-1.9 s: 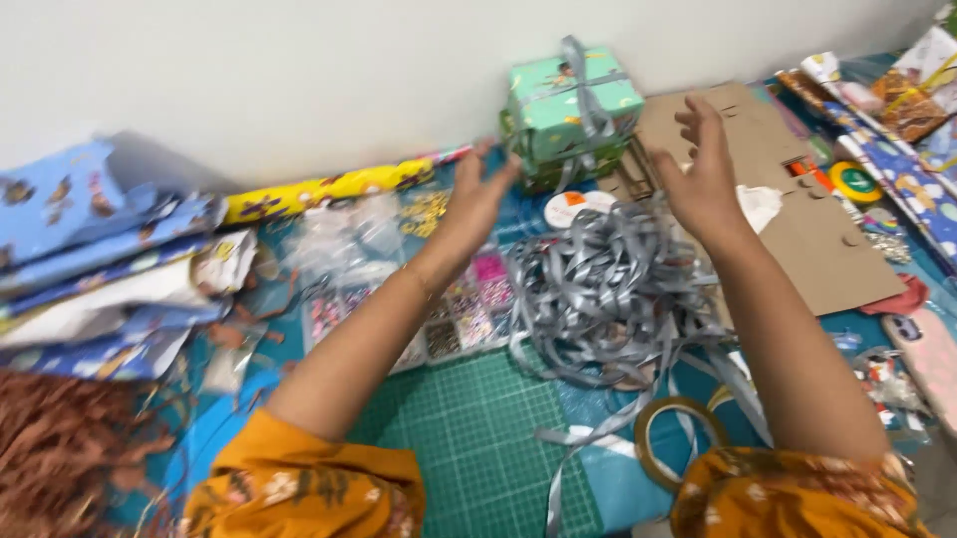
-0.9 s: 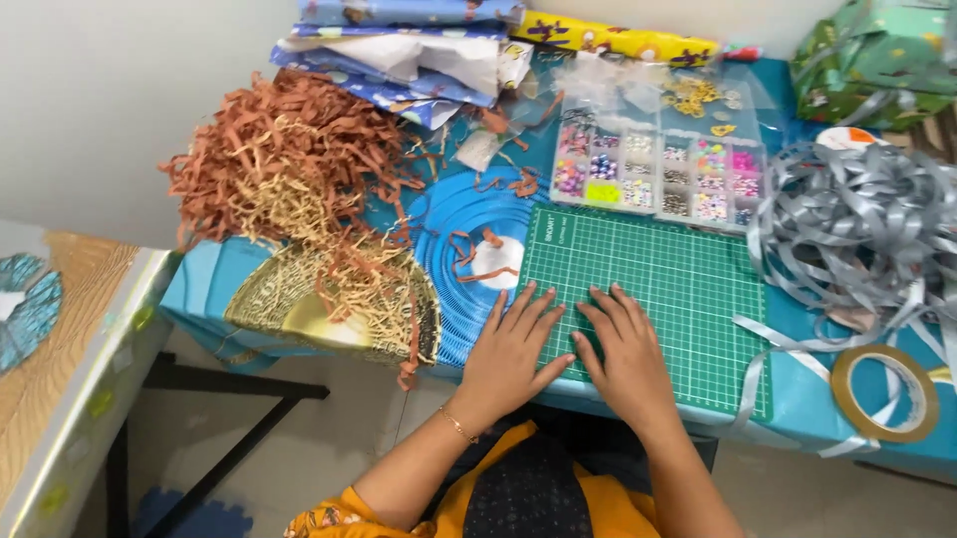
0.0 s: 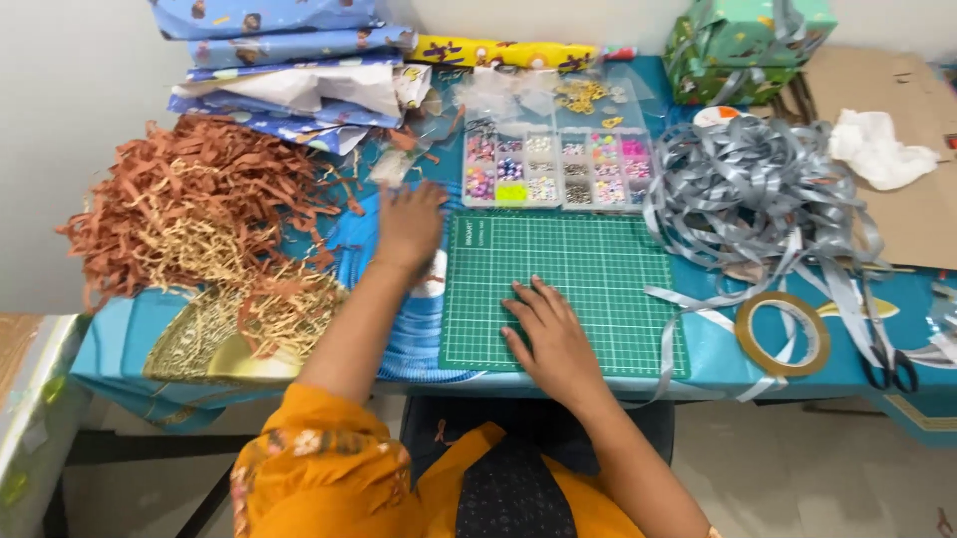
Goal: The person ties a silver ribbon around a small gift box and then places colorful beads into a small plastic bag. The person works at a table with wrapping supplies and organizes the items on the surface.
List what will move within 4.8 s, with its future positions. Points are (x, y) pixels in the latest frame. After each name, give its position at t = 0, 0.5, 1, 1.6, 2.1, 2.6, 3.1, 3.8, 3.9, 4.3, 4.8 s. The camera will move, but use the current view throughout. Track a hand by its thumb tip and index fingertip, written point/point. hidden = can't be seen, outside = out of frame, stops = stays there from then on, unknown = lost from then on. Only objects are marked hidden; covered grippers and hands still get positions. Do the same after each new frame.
small clear plastic bag: hidden hidden hidden hidden hidden hidden hidden (534, 104) (531, 99) (530, 138) (522, 173)
loose silver ribbon strand: (667, 351) (667, 351) (667, 351) (654, 345) (666, 337) (664, 286) (654, 336) stops
left hand: (444, 214)/(441, 191) (463, 319)/(433, 290) (407, 267)/(375, 232) (565, 351)/(557, 297) (566, 350)/(556, 297) (564, 351)/(559, 295) (565, 350)/(559, 293) (522, 195)/(520, 181) (518, 177)/(523, 166) (506, 150)/(503, 133) (510, 167)/(513, 159)
right hand: (503, 330)/(503, 304) (503, 332)/(503, 305) (502, 329)/(506, 306) (660, 342)/(657, 324) (666, 337)/(664, 332) (694, 283)/(695, 257) (609, 276)/(607, 268) (528, 121)/(539, 109) (537, 116)/(543, 111) (545, 142)/(540, 141) (540, 185)/(540, 158)

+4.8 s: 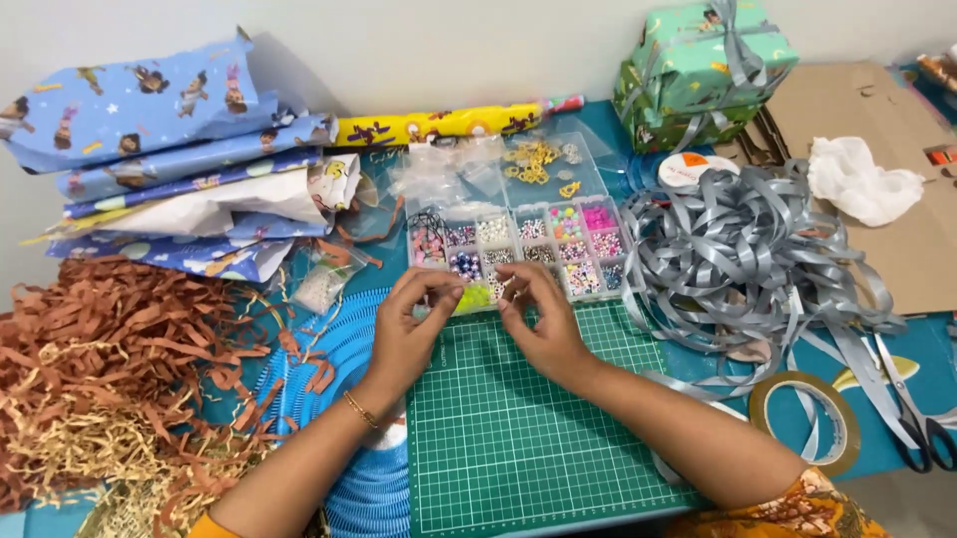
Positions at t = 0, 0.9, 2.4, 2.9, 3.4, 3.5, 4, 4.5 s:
small clear plastic bag: (478, 291) (484, 311) (485, 312) (482, 313) (485, 310) (482, 313) (474, 312) (420, 280)
left hand: (463, 289)/(466, 279) (483, 322)/(480, 314) (491, 321)/(484, 287) (489, 321)/(478, 283) (491, 324)/(486, 293) (489, 326)/(488, 297) (484, 316)/(482, 292) (430, 287)/(414, 258)
right hand: (502, 300)/(497, 269) (493, 311)/(491, 308) (492, 317)/(490, 319) (492, 317)/(481, 308) (484, 325)/(479, 324) (478, 334)/(480, 328) (479, 331)/(475, 316) (506, 285)/(500, 278)

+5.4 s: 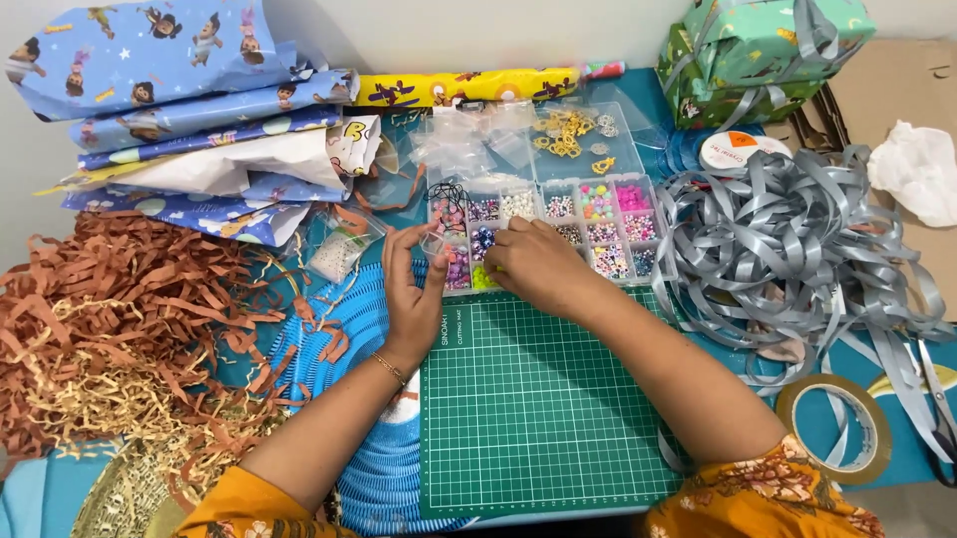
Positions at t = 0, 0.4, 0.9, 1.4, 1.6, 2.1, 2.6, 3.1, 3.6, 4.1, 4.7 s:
small clear plastic bag: (434, 248) (448, 256) (450, 256) (452, 253) (453, 253) (453, 254) (455, 257) (452, 273) (450, 259) (435, 252) (435, 250)
left hand: (439, 256)/(435, 229) (457, 263)/(449, 238) (458, 266)/(451, 240) (465, 261)/(453, 236) (469, 263)/(455, 236) (469, 263)/(455, 236) (474, 265)/(457, 238) (482, 276)/(463, 249) (466, 262)/(454, 237) (429, 261)/(435, 234) (435, 263)/(438, 233)
right hand: (495, 278)/(493, 270) (513, 278)/(512, 272) (508, 276)/(508, 272) (505, 277)/(500, 274) (513, 269)/(511, 263) (503, 272)/(498, 267) (487, 271)/(489, 262) (473, 258)/(472, 259) (529, 232)/(520, 228) (513, 273)/(507, 273) (485, 278)/(486, 271)

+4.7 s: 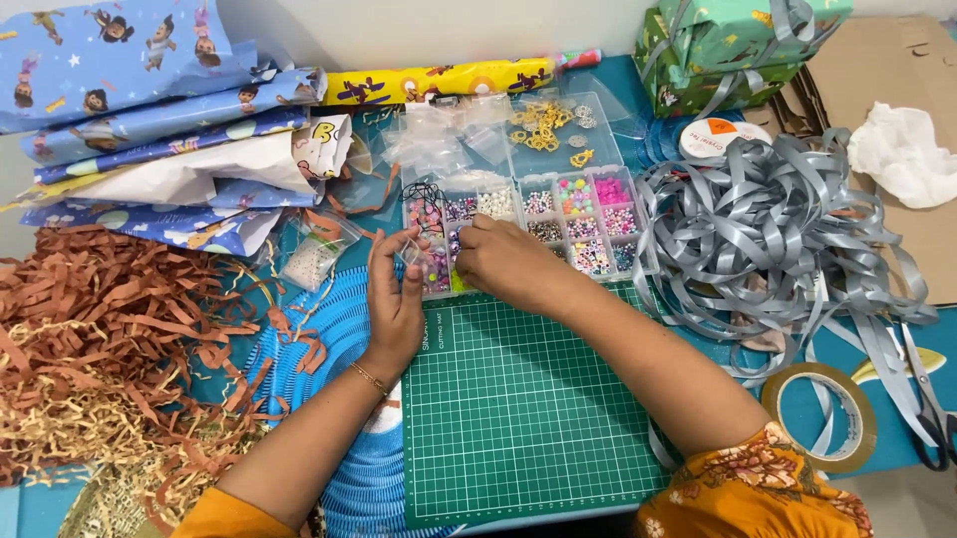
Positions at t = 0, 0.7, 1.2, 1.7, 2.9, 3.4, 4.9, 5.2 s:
small clear plastic bag: (411, 256) (429, 265) (428, 259) (427, 262) (420, 259) (428, 277) (432, 275) (425, 266)
left hand: (410, 269)/(414, 237) (434, 275)/(437, 247) (441, 267)/(427, 238) (439, 267)/(427, 238) (428, 268)/(424, 238) (442, 279)/(441, 243) (453, 281)/(438, 247) (437, 273)/(428, 237)
right hand: (467, 279)/(468, 272) (456, 244)/(444, 237) (468, 283)/(474, 268) (469, 279)/(474, 271) (460, 283)/(463, 273) (441, 262)/(440, 259) (446, 262)/(442, 252) (488, 268)/(483, 263)

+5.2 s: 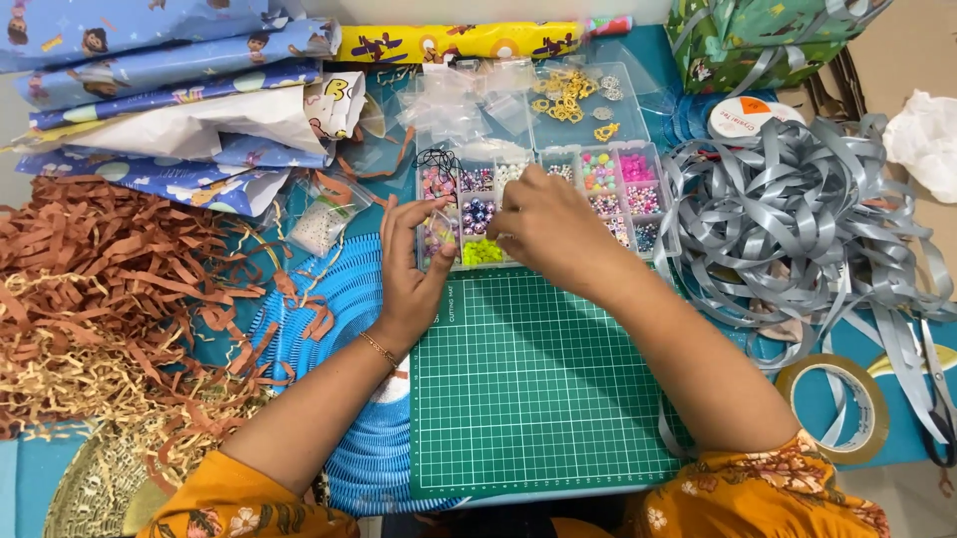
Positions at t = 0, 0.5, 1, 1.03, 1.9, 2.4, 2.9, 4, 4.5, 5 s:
small clear plastic bag: (440, 233) (440, 232) (446, 238) (446, 238) (441, 235) (442, 236) (439, 234) (446, 245) (452, 246) (460, 245)
small bunch of neon yellow beads: (446, 236) (449, 250) (452, 244) (452, 244) (447, 241) (447, 240) (446, 242) (454, 234) (460, 245) (466, 250)
left hand: (452, 242)/(444, 204) (440, 244)/(447, 205) (459, 244)/(454, 211) (458, 244)/(456, 211) (450, 244)/(443, 210) (451, 245)/(442, 209) (446, 242)/(449, 207) (465, 249)/(458, 217) (471, 257)/(464, 222) (463, 258)/(463, 220)
right hand: (503, 241)/(498, 235) (478, 249)/(483, 239) (461, 217)/(459, 210) (466, 212)/(461, 206) (477, 259)/(486, 250) (478, 254)/(480, 244) (492, 254)/(487, 240) (461, 233)/(455, 223) (459, 234)/(456, 224) (477, 228)/(457, 229)

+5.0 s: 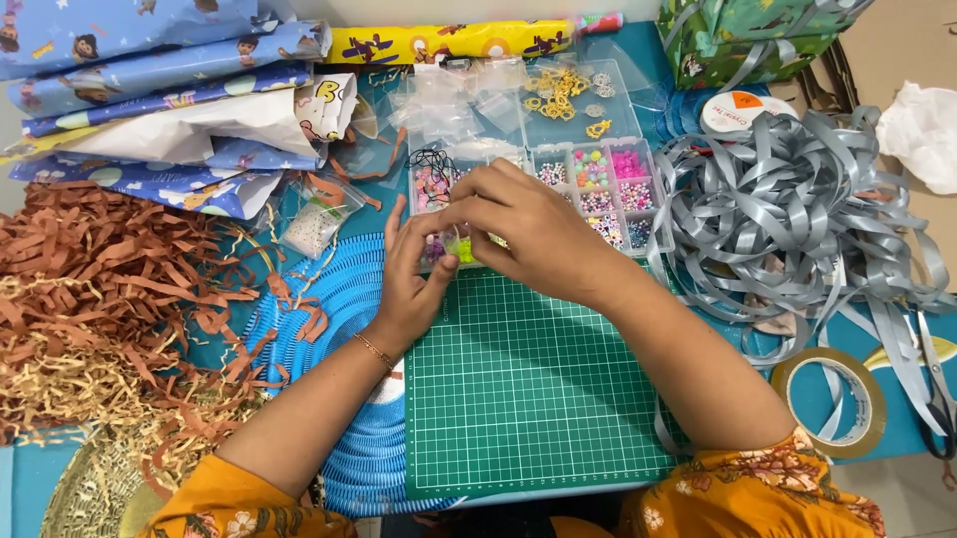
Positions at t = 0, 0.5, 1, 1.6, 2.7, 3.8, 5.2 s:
small clear plastic bag: (450, 244) (460, 234) (455, 228) (432, 230) (435, 230) (440, 241) (436, 231)
small bunch of neon yellow beads: (458, 248) (460, 238) (457, 234) (427, 234) (429, 241) (440, 246) (433, 238)
left hand: (454, 256)/(455, 219) (472, 248)/(456, 211) (480, 260)/(444, 204) (459, 237)/(430, 205) (462, 237)/(435, 205) (481, 251)/(451, 218) (463, 238)/(433, 204)
right hand: (466, 226)/(446, 227) (477, 217)/(477, 213) (481, 214)/(480, 208) (475, 217)/(469, 207) (484, 243)/(480, 242) (444, 216)/(428, 202) (489, 254)/(477, 255)

